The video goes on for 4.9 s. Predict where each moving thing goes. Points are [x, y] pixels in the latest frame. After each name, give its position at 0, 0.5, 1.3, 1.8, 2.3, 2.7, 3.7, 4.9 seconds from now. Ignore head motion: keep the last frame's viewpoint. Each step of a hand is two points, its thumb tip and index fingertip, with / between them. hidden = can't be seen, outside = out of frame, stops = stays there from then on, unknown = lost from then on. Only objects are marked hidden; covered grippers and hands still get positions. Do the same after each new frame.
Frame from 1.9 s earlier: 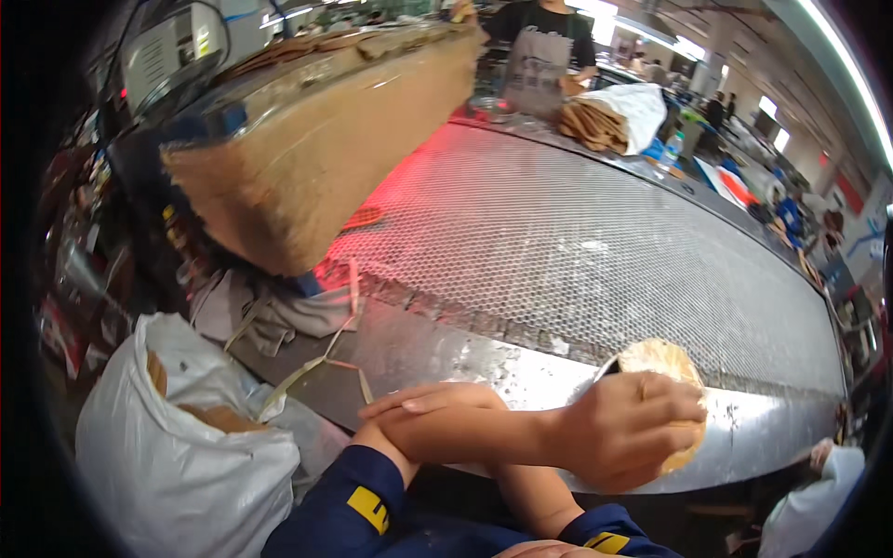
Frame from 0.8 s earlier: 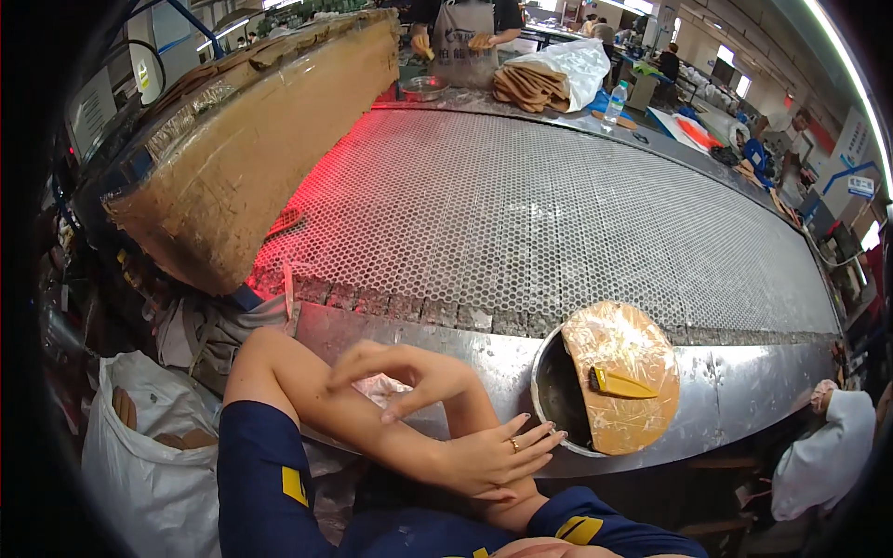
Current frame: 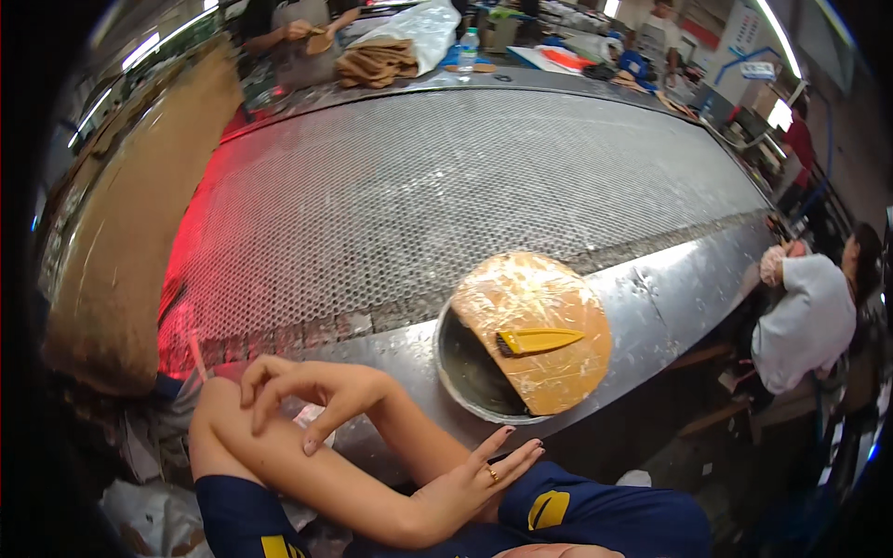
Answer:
left hand: [487, 494]/[524, 465] [468, 501]/[500, 474] [478, 497]/[501, 460] [335, 468]/[280, 448] [392, 486]/[336, 474] [423, 488]/[370, 487] [466, 483]/[479, 462] [494, 411]/[496, 400]
right hand: [311, 460]/[257, 423] [351, 463]/[295, 431] [401, 483]/[351, 466] [464, 521]/[420, 526] [465, 504]/[422, 505] [477, 508]/[437, 511] [467, 475]/[430, 478] [441, 448]/[408, 429]

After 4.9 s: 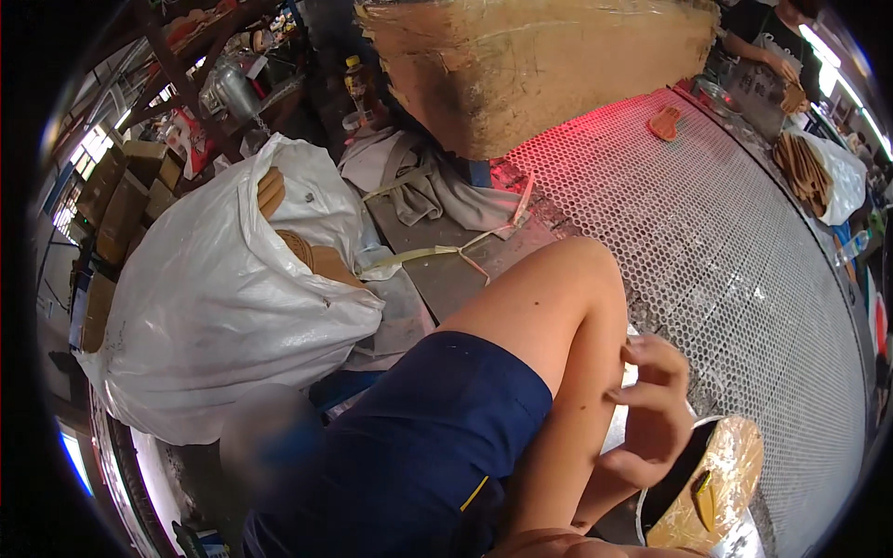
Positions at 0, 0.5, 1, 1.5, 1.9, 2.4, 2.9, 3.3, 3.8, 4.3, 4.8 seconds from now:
stack of brown rubber soles: hidden hidden hidden [311, 195] [544, 331] [594, 327] stops
small bunch of brown rubber soles: hidden hidden hidden hidden hidden hidden hidden hidden hidden [339, 319] [359, 320]
left hand: [584, 468]/[597, 465] [563, 501]/[574, 494] [314, 216]/[315, 176] [376, 192]/[400, 148] [531, 328]/[569, 306] [358, 247]/[347, 239] [362, 346]/[378, 305] [323, 348]/[363, 313] [354, 345]/[352, 321] [355, 357]/[395, 345] [373, 371]/[416, 354]
right hand: [605, 470]/[610, 417] [677, 372]/[663, 367] [715, 358]/[710, 344] [683, 322]/[678, 315] [688, 329]/[682, 322] [671, 338]/[668, 331] [703, 356]/[701, 347] [705, 361]/[702, 351] [720, 378]/[718, 364] [722, 389]/[722, 377] [729, 400]/[729, 386]

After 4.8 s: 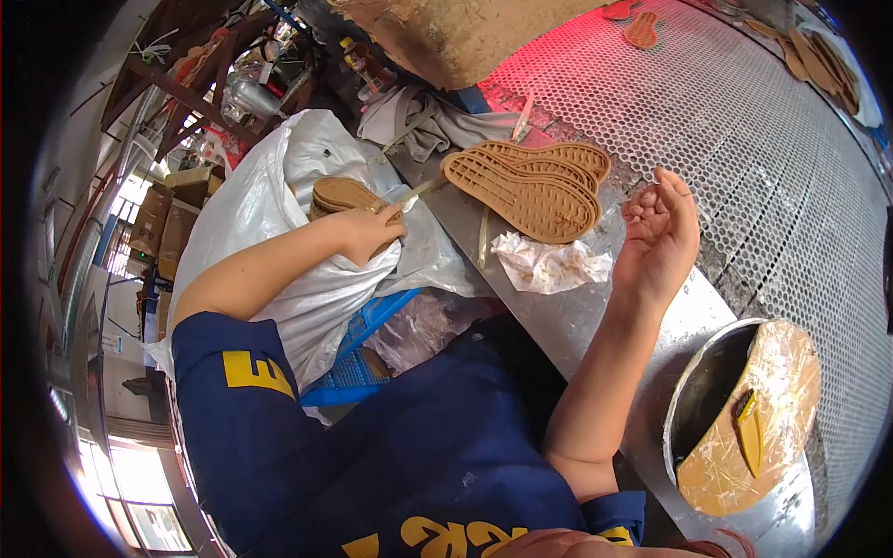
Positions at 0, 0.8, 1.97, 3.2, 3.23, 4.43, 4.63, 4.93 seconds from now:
yellow glue brush: [749, 432] [749, 432] [749, 432] [726, 447] [725, 445] [748, 452] [722, 434] [716, 398]
small bunch of brown rubber soles: [349, 202] [351, 184] [527, 154] stops
brown rubber shoe sole: hidden hidden [508, 182] [661, 308] [662, 318] [666, 386] stops
left hand: [371, 251]/[404, 232] [344, 174]/[368, 163] [466, 192]/[477, 162] [617, 322]/[653, 370] [609, 318]/[645, 381] [592, 404]/[650, 404] [591, 405]/[654, 402] [586, 414]/[649, 410]
right hand: [669, 184]/[661, 168] [680, 196]/[673, 183] [662, 217]/[662, 209] [727, 480]/[748, 473] [725, 479]/[747, 472] [761, 498]/[764, 482] [702, 478]/[728, 465] [681, 427]/[723, 421]

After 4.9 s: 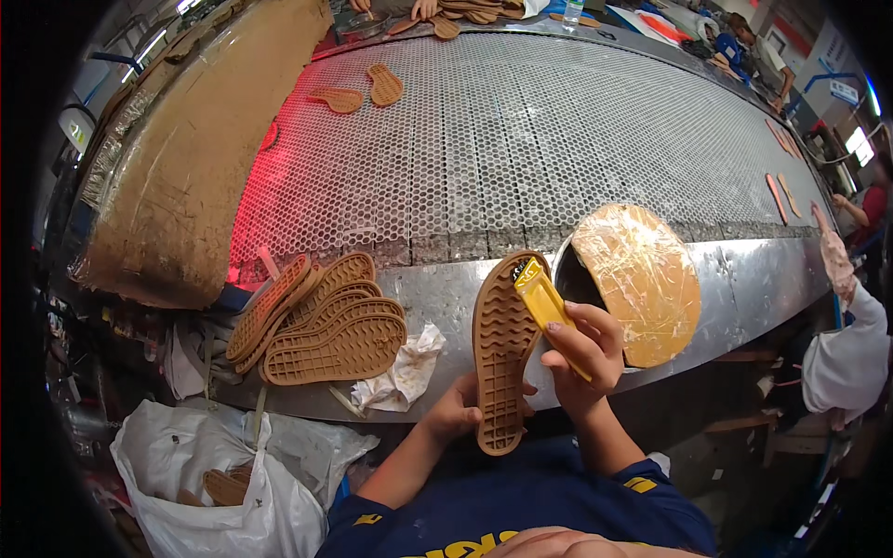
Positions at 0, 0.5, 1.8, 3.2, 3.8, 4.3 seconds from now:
yellow glue brush: [547, 310] [525, 341] [518, 407] [612, 314] [543, 357] [544, 355]
brown rubber shoe sole: [504, 349] [504, 353] [488, 340] [447, 384] [451, 393] [456, 395]
left hand: [478, 418]/[517, 367] [473, 417]/[516, 367] [438, 375]/[495, 344] [504, 389]/[477, 348] [511, 389]/[497, 345] [514, 391]/[501, 346]
right hand: [533, 357]/[552, 323] [534, 373]/[543, 348] [547, 408]/[538, 387] [648, 318]/[633, 309] [540, 383]/[556, 363] [547, 378]/[556, 361]

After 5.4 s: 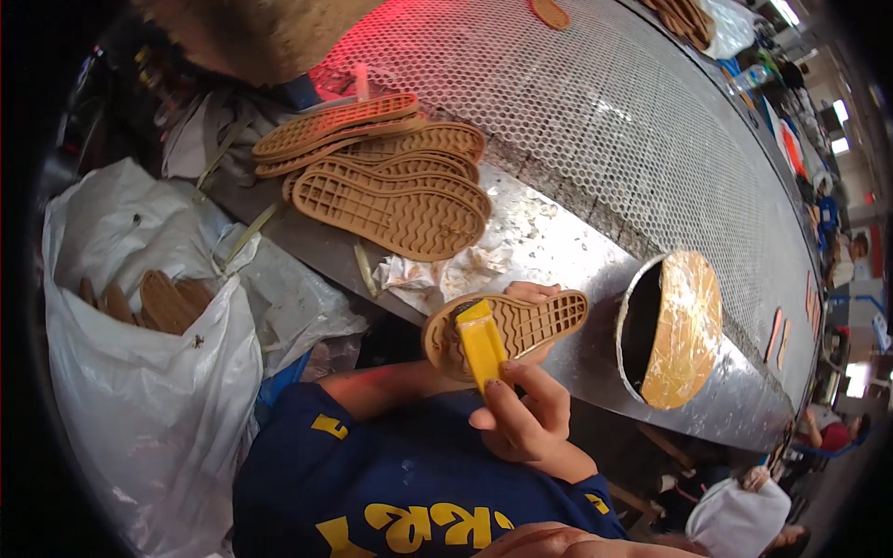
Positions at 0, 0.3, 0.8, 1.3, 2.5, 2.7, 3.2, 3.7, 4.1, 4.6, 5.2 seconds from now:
yellow glue brush: [483, 350] [481, 350] [489, 345] [635, 314] [545, 356] [602, 361] [673, 372] [665, 367] [659, 341] [646, 346] [666, 352]
brown rubber shoe sole: [508, 329] [518, 330] [522, 322] [525, 308] [534, 323] [558, 311] [589, 112] stops
brown rubber shoe sole: [391, 213] [391, 213] [391, 213] [391, 213] [391, 213] [391, 213] [390, 202] [397, 199] [347, 212] [528, 292] [540, 310]
left hand: [551, 339]/[542, 300] [547, 334]/[555, 310] [536, 369]/[554, 333] [499, 349]/[562, 311] [508, 286]/[561, 314] [541, 275]/[591, 300] [466, 248]/[469, 177] [392, 237]/[397, 176] [388, 239]/[342, 191] [517, 284]/[564, 301] [525, 311]/[566, 327]
right hand: [459, 419]/[488, 384] [459, 419]/[485, 392] [499, 413]/[507, 389] [635, 340]/[655, 336] [561, 365]/[554, 358] [618, 387]/[626, 377] [680, 394]/[688, 390] [667, 376]/[673, 373] [651, 369]/[659, 362] [645, 364]/[654, 354] [680, 370]/[684, 362]

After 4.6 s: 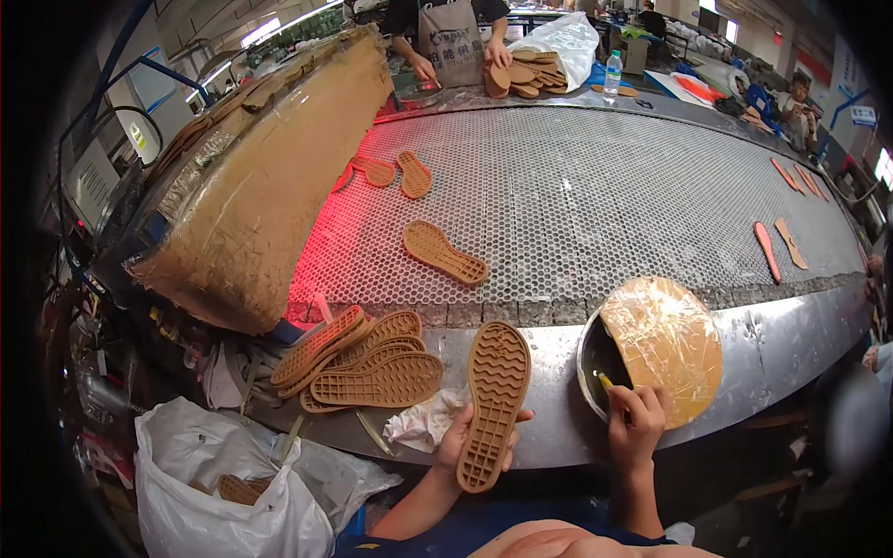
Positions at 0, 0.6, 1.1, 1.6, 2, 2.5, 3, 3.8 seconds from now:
yellow glue brush: [608, 388] [625, 382] [564, 379] [555, 391] [545, 427] [554, 461] [556, 459] [562, 441]
brown rubber shoe sole: [493, 403] [508, 411] [517, 421] [523, 424] [512, 415] [509, 404] [510, 401] [522, 398]
left hand: [469, 403]/[515, 396] [476, 419]/[532, 414] [491, 444]/[531, 408] [503, 452]/[537, 413] [480, 429]/[524, 413] [492, 409]/[530, 387] [486, 405]/[530, 389] [479, 400]/[542, 394]
right hand: [621, 402]/[618, 390] [650, 386]/[649, 377] [566, 406]/[575, 391] [568, 416]/[573, 405] [566, 441]/[566, 433] [565, 479]/[571, 466] [580, 462]/[579, 458] [589, 433]/[582, 436]

